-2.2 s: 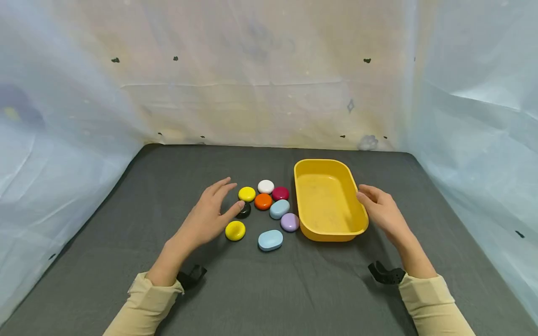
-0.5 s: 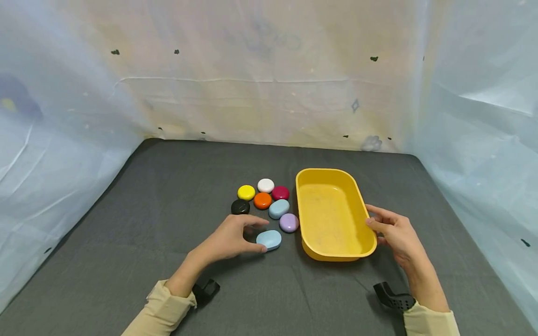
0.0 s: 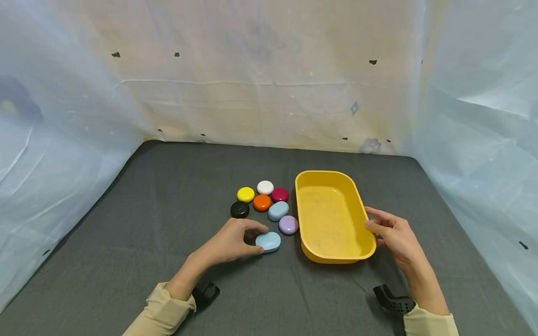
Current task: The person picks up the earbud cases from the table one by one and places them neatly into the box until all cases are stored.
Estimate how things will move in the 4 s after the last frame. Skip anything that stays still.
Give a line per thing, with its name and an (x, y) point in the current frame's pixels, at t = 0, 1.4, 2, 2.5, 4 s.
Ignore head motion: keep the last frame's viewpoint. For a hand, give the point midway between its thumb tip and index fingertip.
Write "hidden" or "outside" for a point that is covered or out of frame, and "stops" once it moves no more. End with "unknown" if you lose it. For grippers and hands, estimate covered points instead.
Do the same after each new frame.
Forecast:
light blue oval earbud case: (268, 242) (267, 240) (267, 239) (265, 236) (316, 212)
left hand: (262, 244) (262, 241) (262, 240) (260, 236) (312, 214)

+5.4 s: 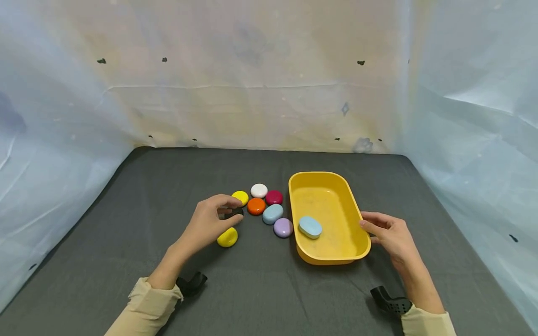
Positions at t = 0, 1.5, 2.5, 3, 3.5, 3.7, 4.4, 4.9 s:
left hand: (238, 213) (234, 222) (231, 225) (233, 231) (233, 237) (233, 237) (234, 235) (236, 231)

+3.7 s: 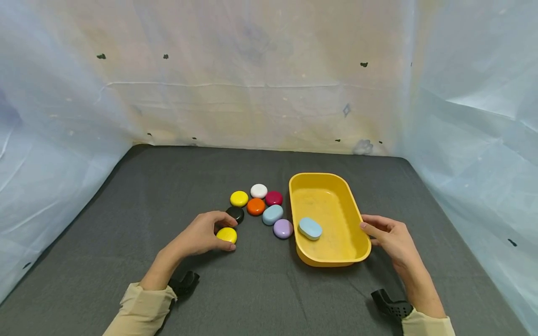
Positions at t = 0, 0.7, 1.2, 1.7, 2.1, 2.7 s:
round yellow earbud case: (227, 236) (230, 234) (232, 231) (232, 229) (233, 225) hidden
left hand: (232, 238) (233, 235) (236, 232) (235, 227) (236, 223) unknown

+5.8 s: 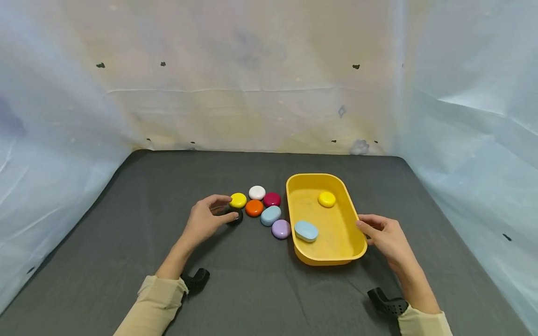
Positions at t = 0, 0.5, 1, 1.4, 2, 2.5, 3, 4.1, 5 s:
left hand: (231, 208) (231, 210) (230, 213) (232, 217) (234, 219) (234, 220) (234, 220) (231, 214) (229, 212)

